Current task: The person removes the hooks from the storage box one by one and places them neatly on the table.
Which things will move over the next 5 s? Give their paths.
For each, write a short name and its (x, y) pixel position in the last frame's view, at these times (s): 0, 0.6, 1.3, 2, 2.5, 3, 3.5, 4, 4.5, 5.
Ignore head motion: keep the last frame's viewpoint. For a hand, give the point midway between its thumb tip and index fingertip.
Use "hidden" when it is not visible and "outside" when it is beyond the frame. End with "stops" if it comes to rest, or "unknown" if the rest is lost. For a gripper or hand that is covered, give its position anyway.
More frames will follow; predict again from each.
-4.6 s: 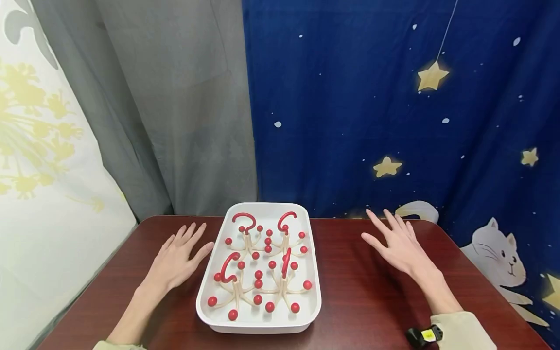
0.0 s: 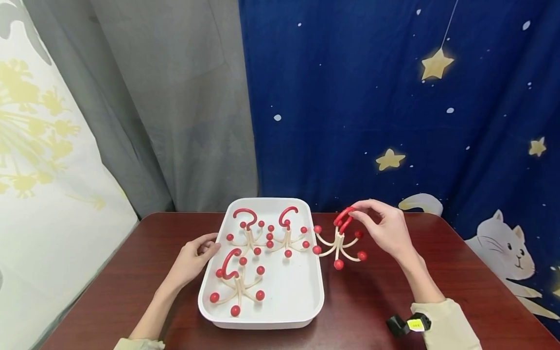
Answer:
red and cream multi-prong hook: (339, 236) (352, 227) (353, 226) (345, 223) stops
right hand: (348, 212) (363, 205) (362, 207) (354, 206) (354, 208) (360, 204) (358, 201) (337, 207) (315, 211) (290, 218)

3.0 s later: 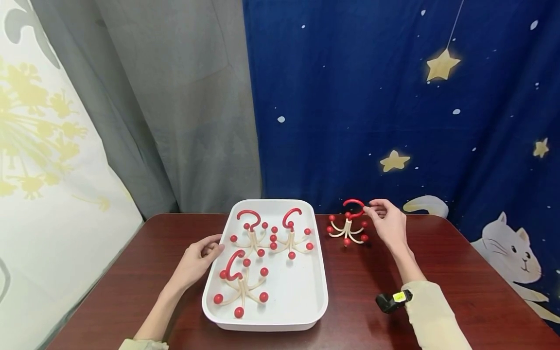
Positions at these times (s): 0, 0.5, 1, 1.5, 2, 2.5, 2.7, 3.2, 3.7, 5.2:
red and cream multi-prong hook: (242, 283) (242, 283) (242, 283) (242, 283) (242, 283) (242, 283) (242, 283) (242, 283) (241, 282) (265, 256)
right hand: (364, 206) (362, 203) (341, 209) (319, 213) (294, 220) (266, 233) (255, 238) (234, 253) (238, 260) (267, 236)

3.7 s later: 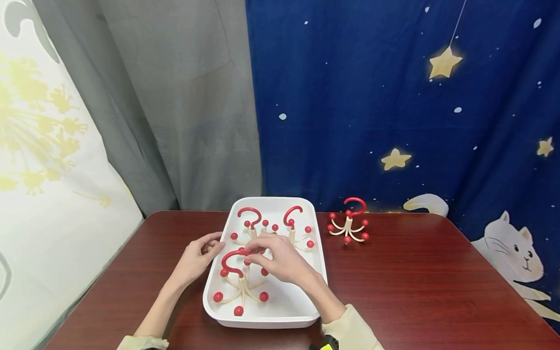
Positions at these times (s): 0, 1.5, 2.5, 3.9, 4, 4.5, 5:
red and cream multi-prong hook: (242, 280) (266, 253) (317, 235) (392, 229) (395, 227) (404, 228) (407, 227)
right hand: (239, 257) (269, 234) (327, 217) (405, 209) (409, 209) (417, 209) (421, 210)

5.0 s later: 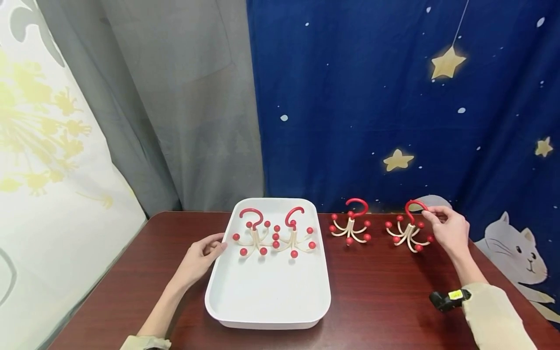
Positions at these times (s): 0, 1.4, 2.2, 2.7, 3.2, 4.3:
right hand: (423, 211) (411, 197) (360, 198) (334, 201) (311, 206) (297, 214)

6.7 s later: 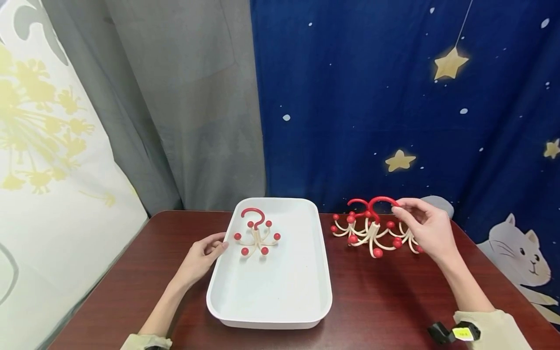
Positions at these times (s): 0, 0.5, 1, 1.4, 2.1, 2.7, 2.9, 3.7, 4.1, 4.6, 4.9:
red and cream multi-prong hook: (374, 228) (407, 240) (436, 253) (445, 263) (444, 276) stops
right hand: (392, 209) (430, 220) (461, 235) (469, 245) (468, 258) (471, 254) (474, 247) (434, 222) (395, 216) (361, 211) (338, 208)

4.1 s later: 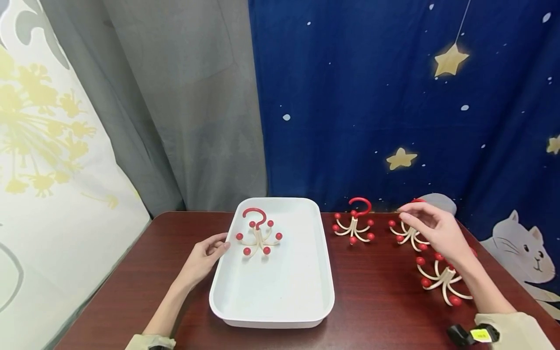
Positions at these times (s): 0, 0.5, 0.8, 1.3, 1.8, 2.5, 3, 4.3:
red and cream multi-prong hook: (258, 233) (258, 233) (258, 233) (258, 233) (258, 233) (258, 233) (259, 233) (291, 209)
right hand: (397, 214) (363, 210) (340, 207) (300, 200) (267, 201) (255, 214) (256, 217) (297, 186)

